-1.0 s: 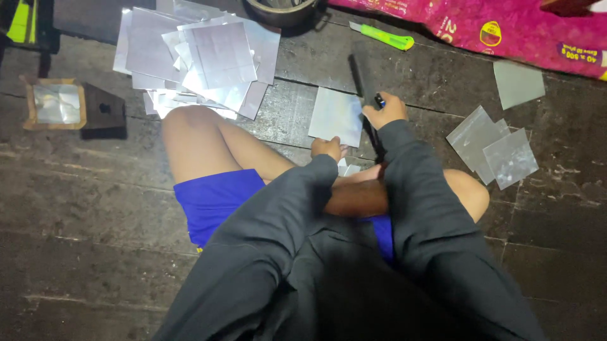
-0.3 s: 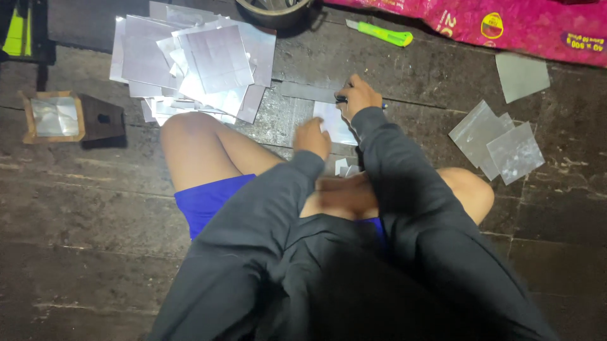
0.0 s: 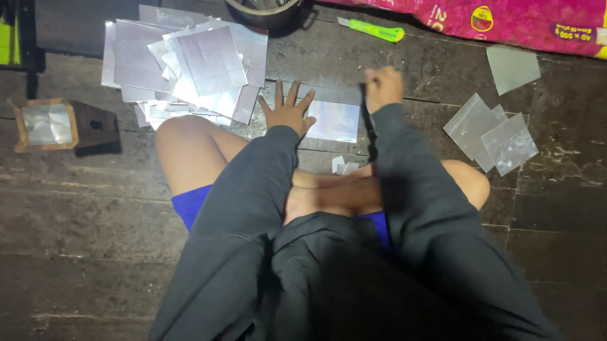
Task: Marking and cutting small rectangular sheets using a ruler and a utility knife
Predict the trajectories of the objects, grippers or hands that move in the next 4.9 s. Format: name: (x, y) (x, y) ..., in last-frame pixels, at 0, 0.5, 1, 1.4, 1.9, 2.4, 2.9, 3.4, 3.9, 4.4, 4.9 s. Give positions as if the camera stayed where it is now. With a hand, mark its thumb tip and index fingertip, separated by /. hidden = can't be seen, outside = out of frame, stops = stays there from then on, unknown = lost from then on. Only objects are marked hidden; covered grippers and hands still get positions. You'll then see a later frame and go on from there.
metal ruler: (321, 93) (321, 92) (321, 92) (321, 92) (341, 95) (378, 68) (365, 80) (339, 96) (328, 101) (320, 91) (322, 91)
blue pen: (372, 81) (346, 107) (340, 100) (369, 94) (359, 104) (394, 90) (383, 97) (359, 101) (347, 105) (344, 91) (379, 96)
left hand: (311, 118)/(312, 93) (314, 118)/(312, 92) (313, 117)/(312, 92) (314, 119)/(309, 92) (337, 139)/(307, 103) (312, 131)/(306, 135) (327, 131)/(324, 137) (339, 140)/(336, 143) (332, 135)/(338, 142) (326, 129)/(326, 119) (321, 117)/(315, 92)
right hand: (369, 77)/(369, 81) (336, 110)/(338, 104) (332, 103)/(333, 100) (370, 98)/(368, 89) (349, 117)/(364, 101) (374, 94)/(384, 90) (366, 105)/(376, 98) (350, 115)/(358, 98) (346, 116)/(345, 97) (341, 103)/(344, 88) (368, 107)/(378, 94)

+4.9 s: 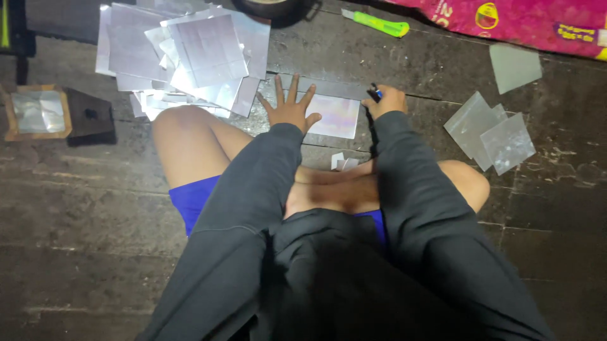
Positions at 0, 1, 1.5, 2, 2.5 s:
small shiny rectangular sheet: (334, 112) (334, 112) (334, 112) (327, 118) (324, 99)
metal ruler: (321, 87) (315, 87) (315, 87) (329, 95) (376, 93)
blue pen: (377, 93) (333, 97) (371, 96) (342, 93) (393, 97)
left hand: (319, 113)/(313, 87) (316, 114)/(308, 84) (316, 113)/(300, 82) (334, 131)/(304, 103) (302, 108)/(299, 100)
right hand: (366, 104)/(376, 91) (323, 99)/(324, 93) (370, 97)/(370, 98) (338, 108)/(347, 87) (383, 114)/(397, 101)

